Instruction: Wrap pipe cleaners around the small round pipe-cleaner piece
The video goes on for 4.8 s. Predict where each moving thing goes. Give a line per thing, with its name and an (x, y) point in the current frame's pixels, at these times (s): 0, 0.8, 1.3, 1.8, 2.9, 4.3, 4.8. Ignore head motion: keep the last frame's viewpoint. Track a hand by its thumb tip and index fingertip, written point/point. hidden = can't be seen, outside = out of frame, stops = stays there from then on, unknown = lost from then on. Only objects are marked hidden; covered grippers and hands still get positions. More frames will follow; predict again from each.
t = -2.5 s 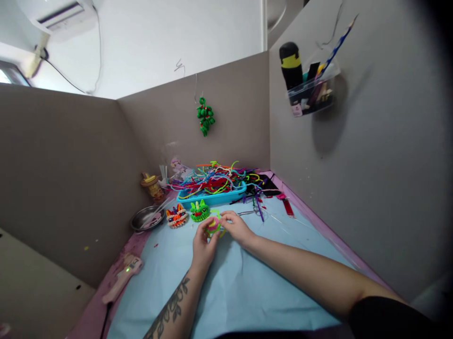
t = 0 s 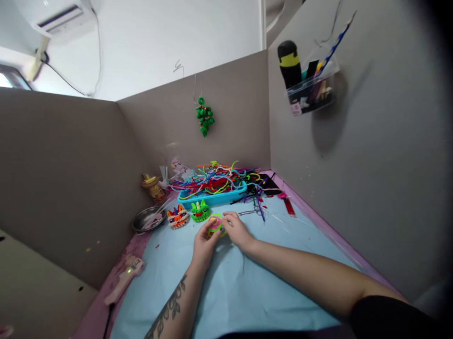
round pink, yellow and green pipe-cleaner piece: (216, 225) (208, 224) (213, 227) (210, 226) (214, 228) (206, 225) (211, 225)
lime green pipe cleaner: (222, 219) (220, 215) (223, 221) (223, 213) (227, 222) (207, 241) (214, 244)
left hand: (220, 231)/(216, 220) (206, 226)/(201, 220) (210, 232)/(206, 224) (210, 229)/(206, 221) (215, 231)/(211, 223) (209, 227)/(204, 221) (215, 231)/(209, 223)
right hand: (223, 219)/(221, 224) (226, 219)/(223, 214) (224, 225)/(224, 222) (229, 212)/(231, 213) (220, 223)/(223, 226) (225, 219)/(217, 238) (221, 223)/(218, 226)

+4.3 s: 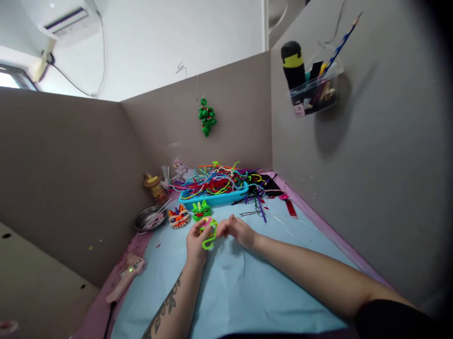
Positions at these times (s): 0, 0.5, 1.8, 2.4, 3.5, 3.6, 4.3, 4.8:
round pink, yellow and green pipe-cleaner piece: (208, 225) (213, 225) (211, 224) (217, 227) (217, 226) (218, 226) (220, 220) (217, 221)
lime green pipe cleaner: (209, 241) (216, 244) (231, 222) (230, 206) (225, 212) (225, 212) (231, 202) (228, 203)
left hand: (211, 227)/(206, 221) (217, 232)/(211, 223) (213, 228)/(209, 222) (217, 231)/(213, 225) (216, 232)/(212, 228) (216, 233)/(213, 228) (215, 230)/(206, 219) (217, 231)/(204, 215)
right hand: (228, 219)/(219, 238) (222, 224)/(220, 226) (218, 233)/(216, 230) (226, 214)/(228, 219) (223, 218)/(225, 222) (223, 219)/(224, 224) (226, 214)/(226, 217) (225, 216)/(223, 219)

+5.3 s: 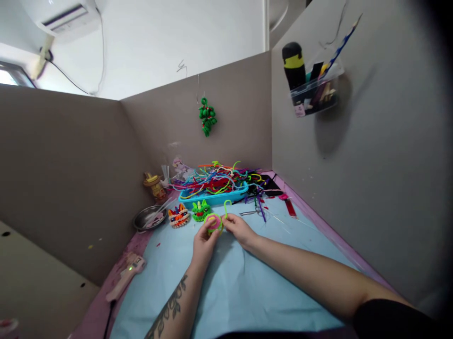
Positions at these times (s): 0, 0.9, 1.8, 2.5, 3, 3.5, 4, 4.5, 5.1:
round pink, yellow and green pipe-cleaner piece: (214, 223) (210, 223) (206, 223) (204, 224) (203, 224) (203, 221) (206, 222) stops
lime green pipe cleaner: (226, 206) (223, 213) (220, 208) (218, 208) (215, 208) (216, 207) (220, 207) stops
small metal scissors: (250, 213) (250, 213) hidden (247, 214) (240, 210) (235, 221) stops
left hand: (219, 230)/(215, 220) (210, 226)/(206, 218) (206, 224)/(201, 217) (204, 224)/(201, 218) (202, 224)/(198, 218) (202, 225)/(198, 217) (205, 226)/(201, 218) stops
right hand: (221, 219)/(223, 223) (230, 210)/(232, 213) (237, 210)/(234, 210) (261, 213)/(257, 211) (246, 217)/(251, 214) (246, 233)/(251, 226) stops

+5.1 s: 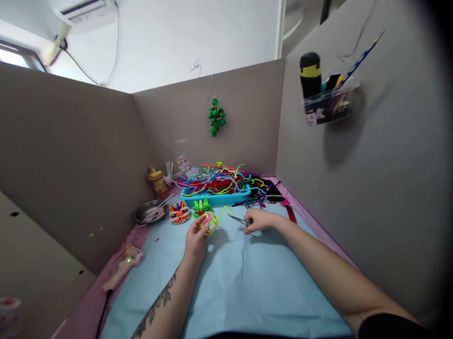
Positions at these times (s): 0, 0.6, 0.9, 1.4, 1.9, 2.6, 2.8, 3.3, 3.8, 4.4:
right hand: (246, 234)/(252, 229) (249, 234)/(254, 229) (247, 228)/(250, 226) (241, 237)/(243, 221) (242, 236)/(249, 229) (242, 235)/(251, 230) (242, 234)/(251, 230) (243, 236)/(252, 230) (247, 236)/(252, 232) (238, 222)/(244, 220)

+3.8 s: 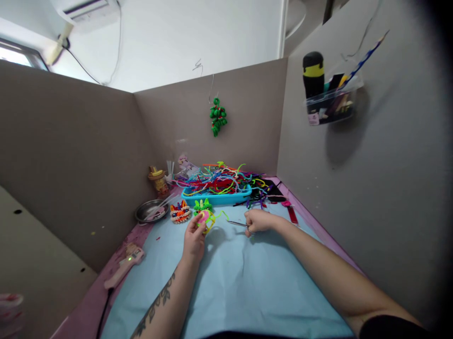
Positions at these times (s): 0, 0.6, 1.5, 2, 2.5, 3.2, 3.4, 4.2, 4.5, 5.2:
round pink, yellow and green pipe-cleaner piece: (207, 219) (204, 221) (196, 218) (201, 218) (200, 216) (201, 217) (201, 217) (195, 216) (196, 219) (200, 219)
lime green pipe cleaner: (222, 213) (220, 202) (211, 201) (216, 201) (215, 201) (217, 201) (217, 200) (208, 198) (210, 202) (214, 203)
small metal scissors: (238, 223) (235, 213) (232, 210) (228, 222) (229, 221) (229, 219) (230, 217) (226, 219) (243, 206) (241, 207)
left hand: (206, 223)/(201, 216) (205, 222)/(200, 214) (195, 219)/(190, 214) (196, 222)/(191, 214) (196, 222)/(191, 215) (197, 223)/(192, 215) (197, 223)/(192, 215) (193, 219)/(187, 214) (195, 219)/(190, 213) (198, 219)/(194, 213)
right hand: (248, 236)/(252, 232) (238, 222)/(244, 220) (235, 212)/(227, 229) (244, 213)/(224, 245) (245, 212)/(225, 241) (243, 212)/(234, 240) (243, 212)/(237, 240) (222, 227)/(227, 237) (241, 214)/(246, 217) (244, 210)/(243, 213)

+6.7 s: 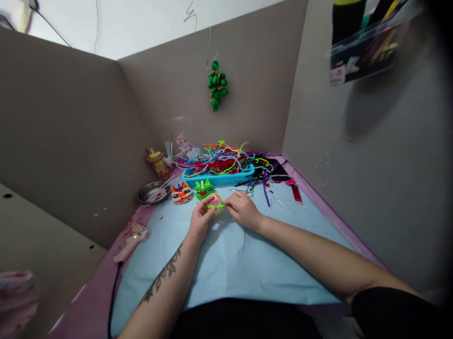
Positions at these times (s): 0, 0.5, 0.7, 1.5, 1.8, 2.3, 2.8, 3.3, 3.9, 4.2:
lime green pipe cleaner: (224, 204) (226, 201) (226, 201) (226, 202) (224, 197) (227, 201) (226, 203) (219, 200) (216, 214) (222, 218)
right hand: (227, 206)/(224, 207) (227, 205)/(224, 201) (231, 200)/(228, 197) (231, 201)/(232, 202) (231, 198)/(231, 199) (232, 200)/(229, 201) (224, 202)/(225, 203) (225, 208)/(223, 201) (221, 214)/(220, 221) (224, 204)/(224, 205)

